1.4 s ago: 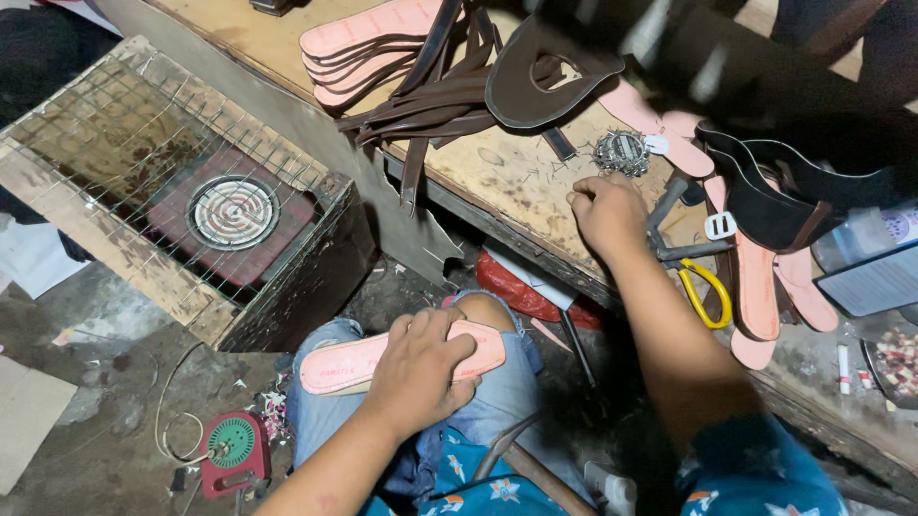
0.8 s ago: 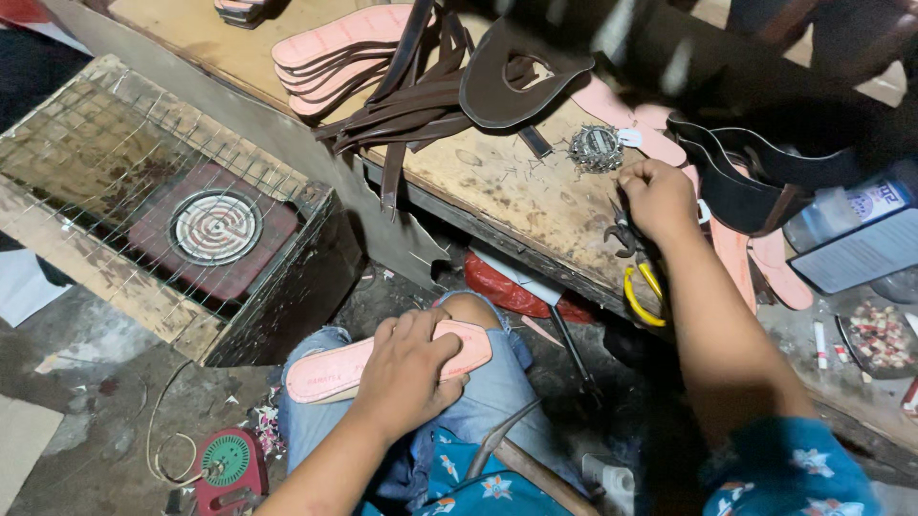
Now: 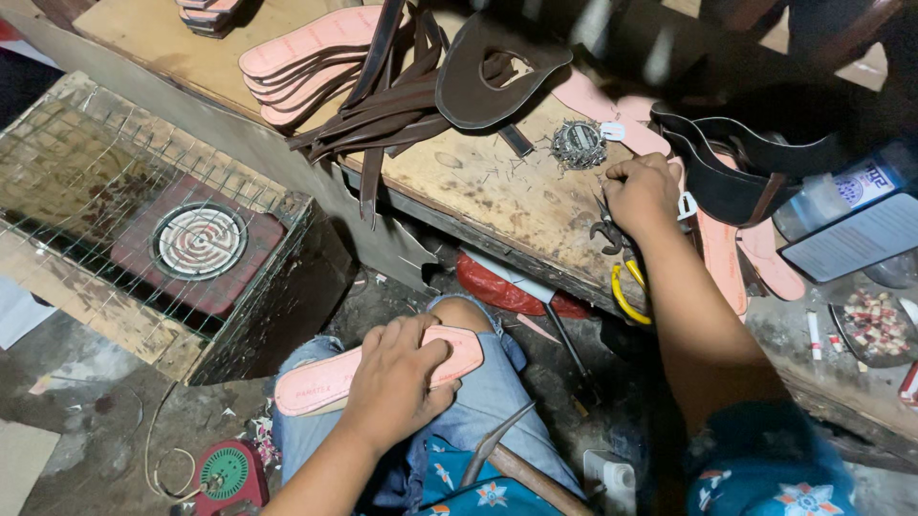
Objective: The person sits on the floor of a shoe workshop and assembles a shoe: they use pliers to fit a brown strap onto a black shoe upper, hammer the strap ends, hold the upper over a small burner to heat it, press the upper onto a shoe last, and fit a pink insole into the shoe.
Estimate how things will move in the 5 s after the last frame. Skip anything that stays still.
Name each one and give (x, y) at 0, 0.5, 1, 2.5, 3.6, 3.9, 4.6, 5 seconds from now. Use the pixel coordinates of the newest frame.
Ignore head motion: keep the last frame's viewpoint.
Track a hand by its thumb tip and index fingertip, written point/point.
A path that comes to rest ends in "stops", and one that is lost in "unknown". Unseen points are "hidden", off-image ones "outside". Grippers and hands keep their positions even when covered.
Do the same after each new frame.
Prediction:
dark metal pliers: (612, 229) (610, 218) (665, 227) (674, 234) stops
small metal nail: hidden hidden hidden hidden hidden (578, 208) (598, 203) (552, 262)
right hand: (602, 178)/(606, 169) (585, 214)/(613, 178) (633, 219)/(654, 197) (593, 173)/(597, 151) (587, 155)/(593, 149) (581, 198)/(585, 191) (610, 207)/(604, 199) (570, 265)/(566, 256)

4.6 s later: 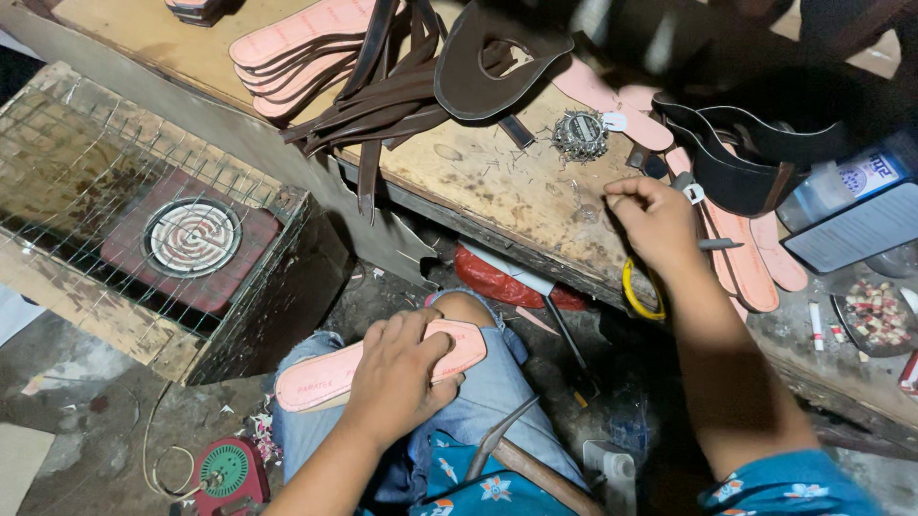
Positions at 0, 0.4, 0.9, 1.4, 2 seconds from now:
small metal nail: (602, 196) (557, 258) hidden hidden hidden
left hand: (456, 384)/(447, 349) (456, 386)/(446, 354) (453, 385)/(442, 347) (451, 382)/(435, 335) (447, 377)/(432, 332)
right hand: (615, 201)/(609, 193) (576, 260)/(572, 251) (469, 355)/(470, 351) (460, 355)/(463, 352) (455, 357)/(460, 353)

